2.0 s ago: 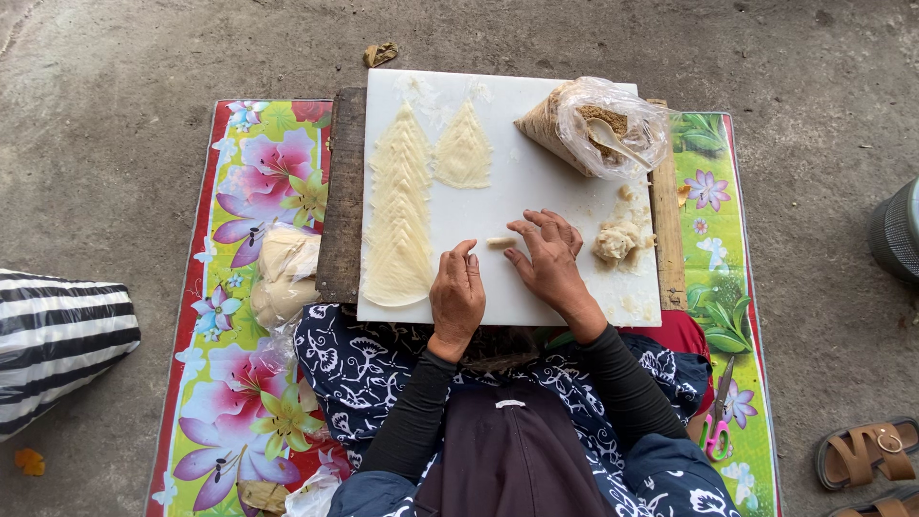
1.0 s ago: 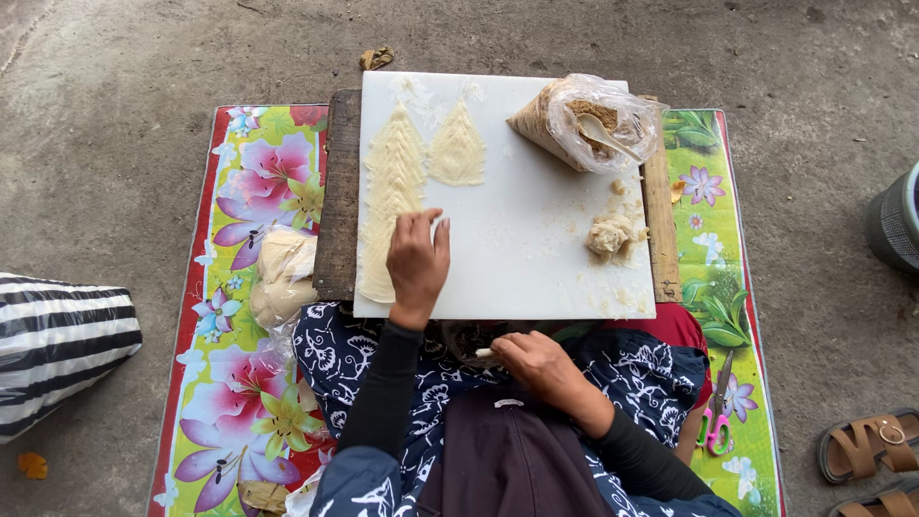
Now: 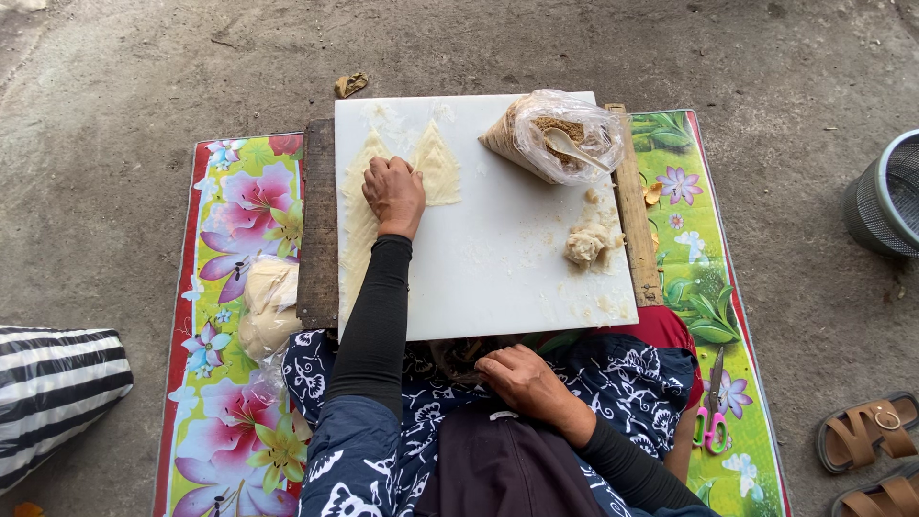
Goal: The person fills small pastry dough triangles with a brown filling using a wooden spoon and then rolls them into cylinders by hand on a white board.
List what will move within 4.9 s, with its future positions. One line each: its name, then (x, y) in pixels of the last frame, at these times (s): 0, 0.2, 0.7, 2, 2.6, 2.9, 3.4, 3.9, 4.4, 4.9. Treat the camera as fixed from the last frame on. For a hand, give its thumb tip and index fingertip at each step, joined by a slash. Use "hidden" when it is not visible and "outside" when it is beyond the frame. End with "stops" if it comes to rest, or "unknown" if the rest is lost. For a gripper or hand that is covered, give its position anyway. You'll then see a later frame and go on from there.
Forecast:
small stack of dough triangles: (435, 168) (437, 168) (437, 228) (429, 221) stops
pastry dough triangle: hidden hidden hidden (491, 261) (477, 284) stops
small wooden spoon: (572, 149) (572, 149) (572, 149) (572, 149) (572, 149) (572, 149) (564, 147) (571, 146) (580, 155) (495, 290)
left hand: (420, 175)/(405, 173) (421, 169)/(408, 161) (415, 227)/(412, 221) (414, 237)/(402, 220) (434, 263)/(423, 253) (462, 300)/(447, 290) (462, 298)/(453, 288) (458, 298)/(448, 289) (452, 300)/(444, 293) (446, 304)/(440, 298)
right hand: (482, 378)/(479, 366) (482, 379)/(478, 366) (478, 341)/(479, 329) (489, 278)/(482, 267) (467, 315)/(459, 299) (534, 260)/(536, 247) (585, 159)/(594, 154) (586, 162)/(591, 163) (606, 174)/(604, 173) (527, 295)/(527, 290)

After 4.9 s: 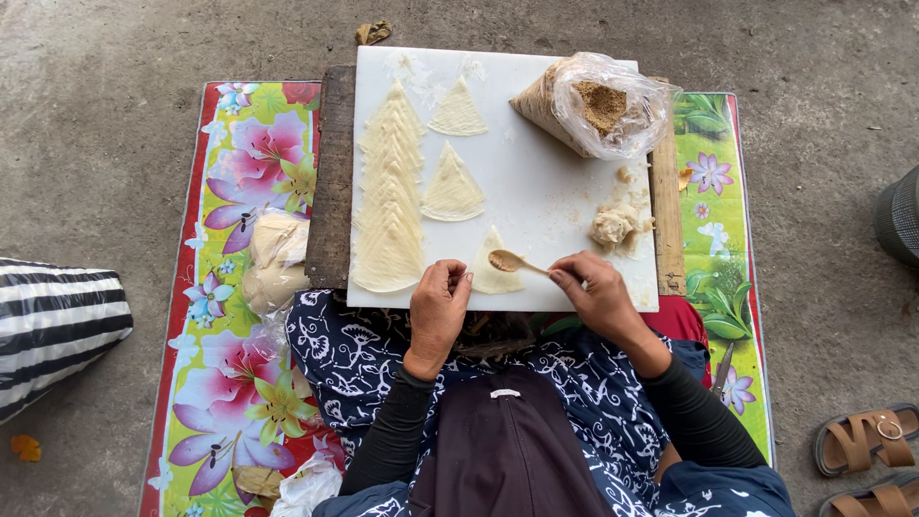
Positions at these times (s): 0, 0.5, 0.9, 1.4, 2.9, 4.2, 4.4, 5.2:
small wooden spoon: (523, 266) (515, 272) (518, 267) (643, 142) (615, 112) stops
left hand: (470, 275)/(463, 268) (469, 272)/(462, 267) (463, 266)/(459, 262) (459, 268)/(458, 257) (482, 271)/(479, 258) (490, 280)/(489, 262) (488, 279)/(489, 263) (487, 257)/(484, 249)
right hand: (555, 274)/(555, 269) (555, 290)/(540, 276) (558, 286)/(546, 274) (660, 175)/(664, 170) (501, 278)/(499, 267) (499, 286)/(500, 270) (504, 278)/(499, 265) (497, 269)/(499, 261)

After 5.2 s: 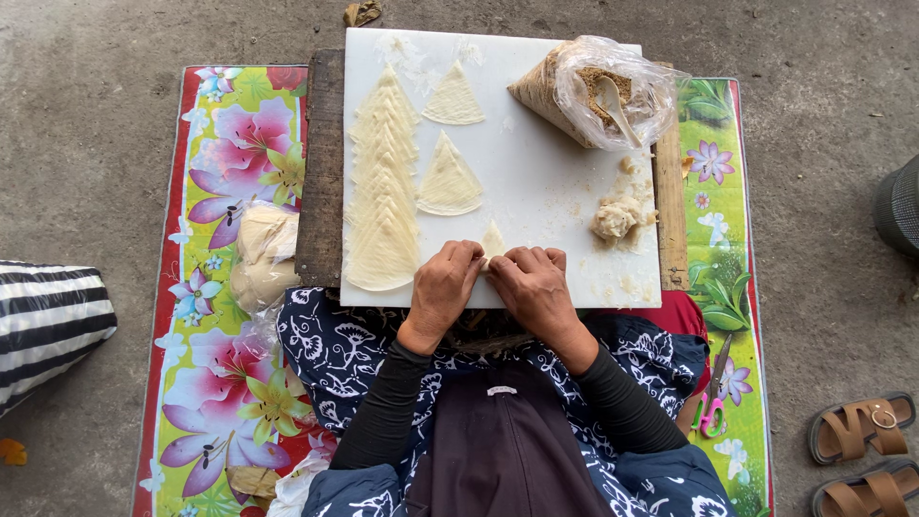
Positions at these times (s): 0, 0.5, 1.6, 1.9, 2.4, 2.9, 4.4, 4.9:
pastry dough triangle: (491, 247) (491, 246) (491, 242) (491, 242) (490, 239) (491, 254) (488, 235) (494, 338)
left hand: (482, 259)/(479, 251) (484, 265)/(478, 258) (482, 253)/(474, 250) (484, 249)/(474, 246) (487, 248)/(478, 241) (488, 262)/(477, 255) (463, 252)/(460, 232) (447, 251)/(446, 231)
right hand: (493, 273)/(495, 264) (491, 273)/(496, 262) (494, 261)/(494, 255) (496, 254)/(495, 247) (496, 250)/(497, 241) (495, 266)/(499, 259) (492, 247)/(498, 234) (494, 350)/(499, 325)

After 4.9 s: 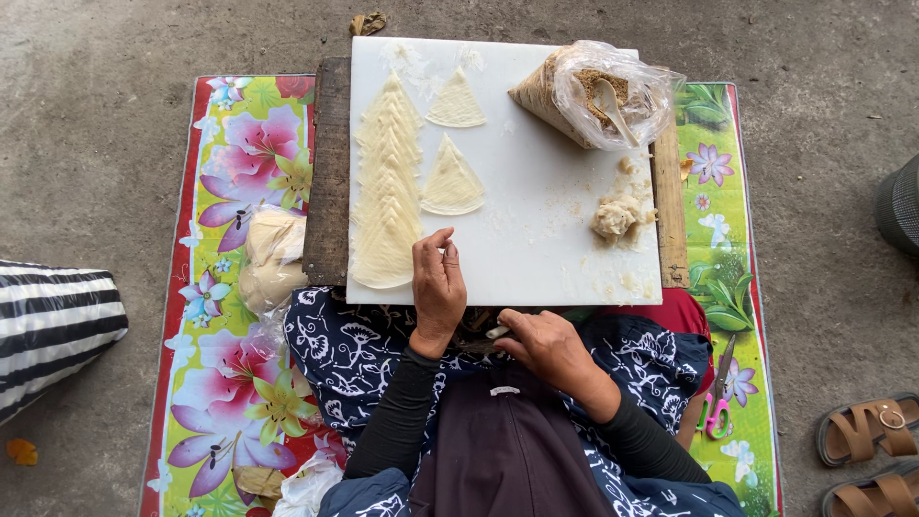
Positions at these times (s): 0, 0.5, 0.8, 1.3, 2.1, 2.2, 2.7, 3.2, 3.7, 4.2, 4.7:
pastry dough triangle: hidden (453, 181) (451, 178) (459, 172) (473, 161) (494, 156) (513, 224) (503, 253) stops
small wooden spoon: (613, 109) (613, 109) (613, 109) (613, 109) (613, 109) (613, 109) (613, 109) (613, 109) (616, 116) (616, 114) (635, 113)
left hand: (451, 248)/(449, 228) (448, 249)/(443, 232) (451, 250)/(447, 234) (476, 238)/(466, 213) (472, 227)/(456, 198) (473, 227)/(456, 198) (477, 245)/(472, 218) (486, 259)/(471, 243) (485, 265)/(476, 250) (481, 264)/(474, 254) (477, 263)/(470, 254)
right hand: (498, 344)/(502, 319) (469, 224)/(463, 208) (459, 212)/(454, 203) (479, 170)/(485, 157) (488, 162)/(494, 144) (511, 151)/(518, 132) (519, 243)/(513, 224) (504, 283)/(504, 261) (625, 140)/(642, 128) (633, 138)/(636, 136) (654, 134)/(652, 131)

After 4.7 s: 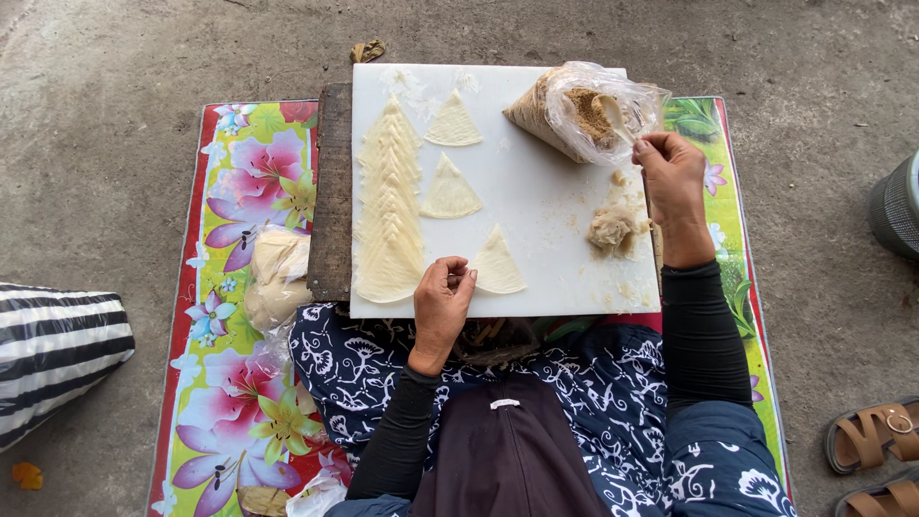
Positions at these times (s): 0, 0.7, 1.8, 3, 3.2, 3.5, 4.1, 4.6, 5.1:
small wooden spoon: (619, 124) (516, 266) (511, 267) (600, 120) stops
left hand: (473, 271)/(466, 263) (464, 269)/(459, 261) (460, 267)/(458, 260) (469, 275)/(466, 264) (474, 277)/(471, 266) (478, 276)/(475, 265) (487, 278)/(484, 266) (488, 282)/(488, 269) (492, 289)/(488, 271)
right hand: (638, 143)/(636, 140) (543, 275)/(542, 268) (544, 280)/(538, 270) (540, 284)/(541, 272) (529, 289)/(529, 275) (515, 283)/(513, 270) (502, 283)/(501, 272) stops

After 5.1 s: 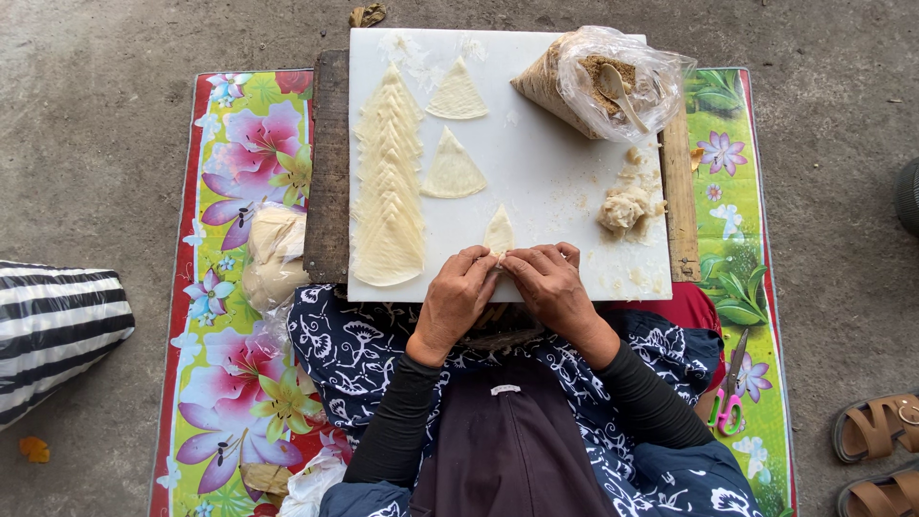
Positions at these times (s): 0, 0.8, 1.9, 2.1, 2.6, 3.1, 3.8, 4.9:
left hand: (496, 275)/(493, 256) (491, 248)/(489, 241) (491, 251)/(483, 245) (490, 248)/(483, 242) (491, 242)/(480, 240) (493, 235)/(480, 235) (496, 235)/(486, 232) (485, 247)/(480, 240)
right hand: (507, 274)/(504, 257) (505, 253)/(504, 242) (498, 256)/(502, 248) (499, 254)/(502, 244) (498, 248)/(503, 240) (500, 243)/(506, 238) (508, 237)/(505, 228) (507, 266)/(504, 241)

